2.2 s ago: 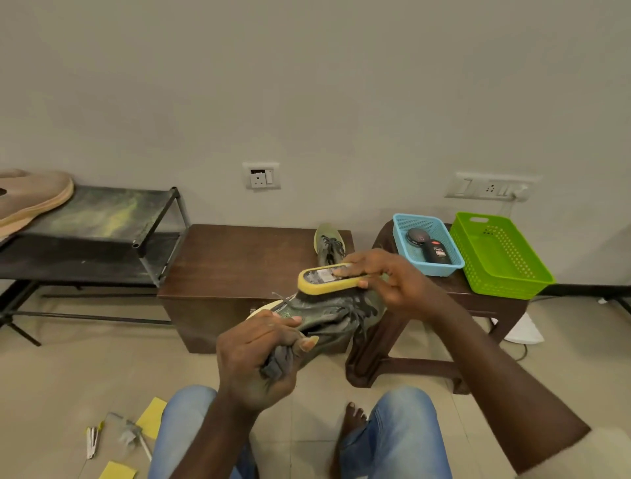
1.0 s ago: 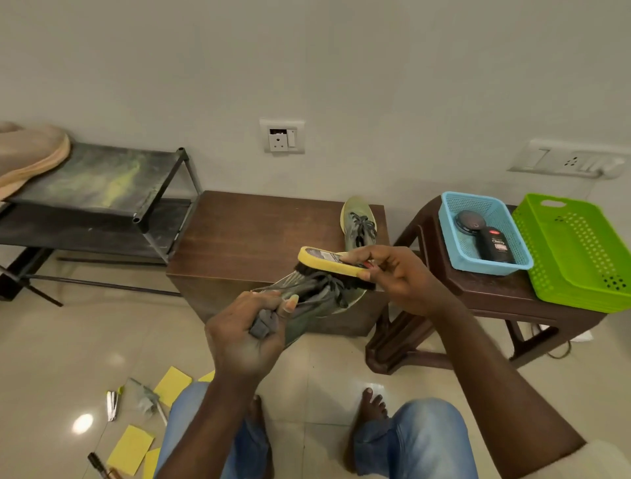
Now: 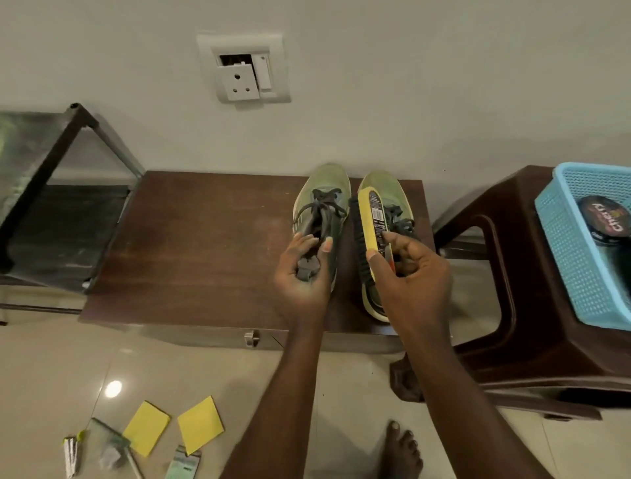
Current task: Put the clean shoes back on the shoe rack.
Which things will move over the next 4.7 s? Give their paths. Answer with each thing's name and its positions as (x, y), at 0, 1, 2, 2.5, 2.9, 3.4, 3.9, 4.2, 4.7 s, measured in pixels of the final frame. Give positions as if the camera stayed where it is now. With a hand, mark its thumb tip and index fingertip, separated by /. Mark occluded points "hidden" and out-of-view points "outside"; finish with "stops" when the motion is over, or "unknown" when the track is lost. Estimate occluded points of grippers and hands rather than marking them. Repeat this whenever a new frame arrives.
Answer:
green and grey sneaker: (321, 217) (338, 230) (338, 230) (331, 232) (325, 227) (300, 224) (19, 152) outside outside
green and grey sneaker: (392, 222) (392, 222) (392, 222) (391, 244) (382, 238) (358, 231) (121, 147) outside outside
yellow shoe brush: (375, 229) outside outside (610, 267) stops
left hand: (323, 243)/(316, 243) outside/(601, 172) (515, 292)/(423, 185) (329, 247)/(328, 194) (315, 240)/(324, 202) (292, 241)/(303, 201) outside/(16, 119) outside outside
right hand: (373, 249)/(385, 232) outside (574, 231)/(589, 225) (401, 257)/(424, 220) (384, 256)/(390, 216) (373, 255)/(365, 217) (118, 163)/(123, 113) outside outside

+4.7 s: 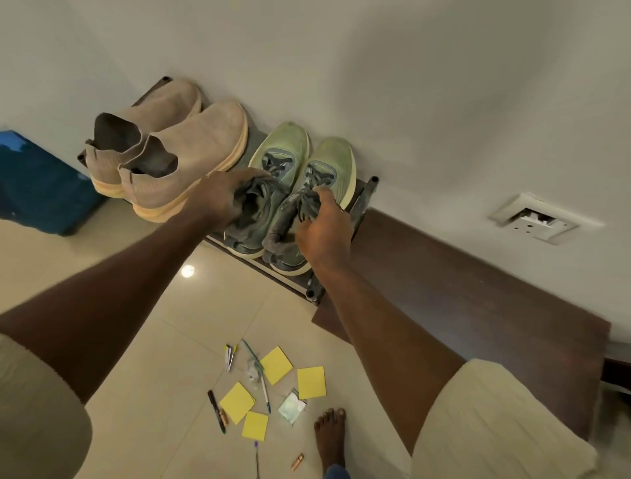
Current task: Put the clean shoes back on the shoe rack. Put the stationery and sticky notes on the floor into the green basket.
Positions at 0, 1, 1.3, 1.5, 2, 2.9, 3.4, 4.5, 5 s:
green and grey sneaker: (312, 202) (320, 213) stops
green plastic basket: outside outside outside outside outside outside outside (524, 367) (446, 329)
left hand: (240, 203)/(268, 175) (557, 349)/(484, 232) outside outside unknown
right hand: (307, 222)/(316, 188) (578, 300)/outside outside outside outside outside outside outside (575, 383)/(559, 376)

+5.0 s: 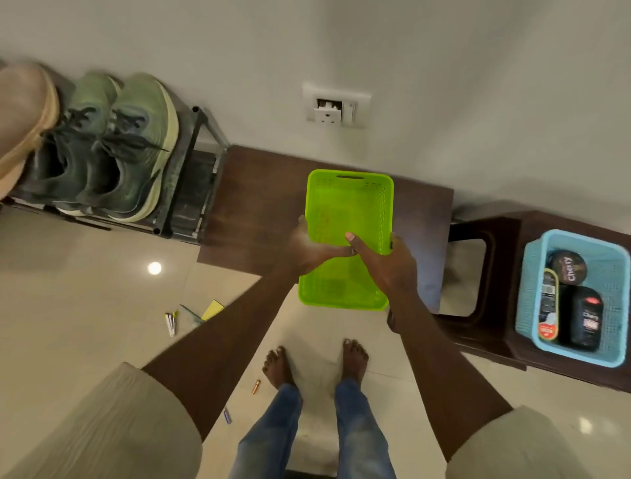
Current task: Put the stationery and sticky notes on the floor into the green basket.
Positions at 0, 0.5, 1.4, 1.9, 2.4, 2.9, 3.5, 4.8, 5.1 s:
green plastic basket: (347, 239) (349, 221) (352, 212) stops
copper battery: (256, 386) (256, 386) (256, 386) (256, 386) (256, 386) (256, 386) (236, 375) (185, 345) (227, 330)
copper battery: (181, 374) (181, 374) (181, 374) (181, 374) (181, 374) (181, 374) (181, 374) (171, 351) (216, 328)
left hand: (360, 250)/(332, 227) (338, 236)/(316, 212) (252, 295)/(208, 254) (203, 371)/(163, 346) (215, 406)/(181, 390) unknown
right hand: (351, 232)/(367, 236) (339, 217)/(351, 222) (230, 290)/(266, 237) (190, 371)/(208, 322) (209, 395)/(224, 358) (231, 398)/(249, 375) (232, 383)/(230, 371) (185, 350)/(186, 337) (228, 331)/(228, 320)

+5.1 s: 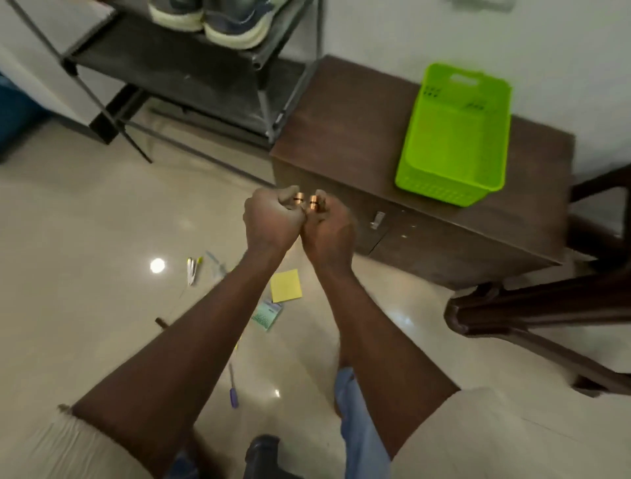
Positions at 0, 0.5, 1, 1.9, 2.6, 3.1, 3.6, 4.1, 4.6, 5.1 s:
copper battery: (314, 202) (457, 128) hidden hidden (445, 180) stops
copper battery: (299, 198) (455, 118) (439, 141) (418, 172) (411, 168) stops
blue-capped ballpoint pen: (233, 385) (233, 385) (233, 385) (233, 385) (233, 385) (233, 385) (233, 385) (233, 385) (229, 359) (223, 374)
left hand: (301, 203)/(299, 192) (460, 127)/(460, 133) (424, 136)/(417, 137) (419, 149)/(414, 140) (269, 236)/(245, 190) (197, 308)/(151, 274) (212, 339)/(175, 323) (233, 353)/(201, 352) (227, 361)/(220, 360) (220, 362)/(220, 363)
right hand: (313, 206)/(312, 199) (454, 127)/(460, 117) (422, 157)/(424, 156) (429, 160)/(442, 155) (269, 223)/(304, 178) (194, 298)/(223, 246) (206, 331)/(227, 287) (218, 331)/(239, 303) (227, 308)/(238, 298) (234, 316)/(239, 309)

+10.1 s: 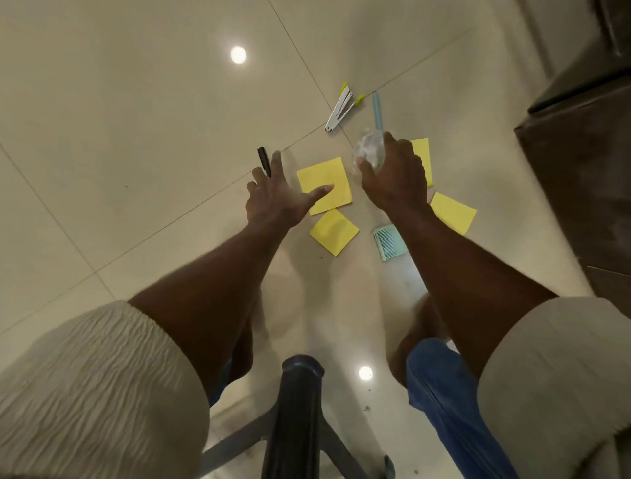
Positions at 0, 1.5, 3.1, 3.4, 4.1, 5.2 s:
black marker pen: (265, 164) (463, 46) hidden hidden hidden hidden
light blue pen: (379, 117) (533, 94) outside hidden hidden hidden
left hand: (331, 187)/(277, 154) (466, 125)/(490, 49) unknown
right hand: (362, 158)/(388, 135) (499, 126)/(509, 128) outside unknown

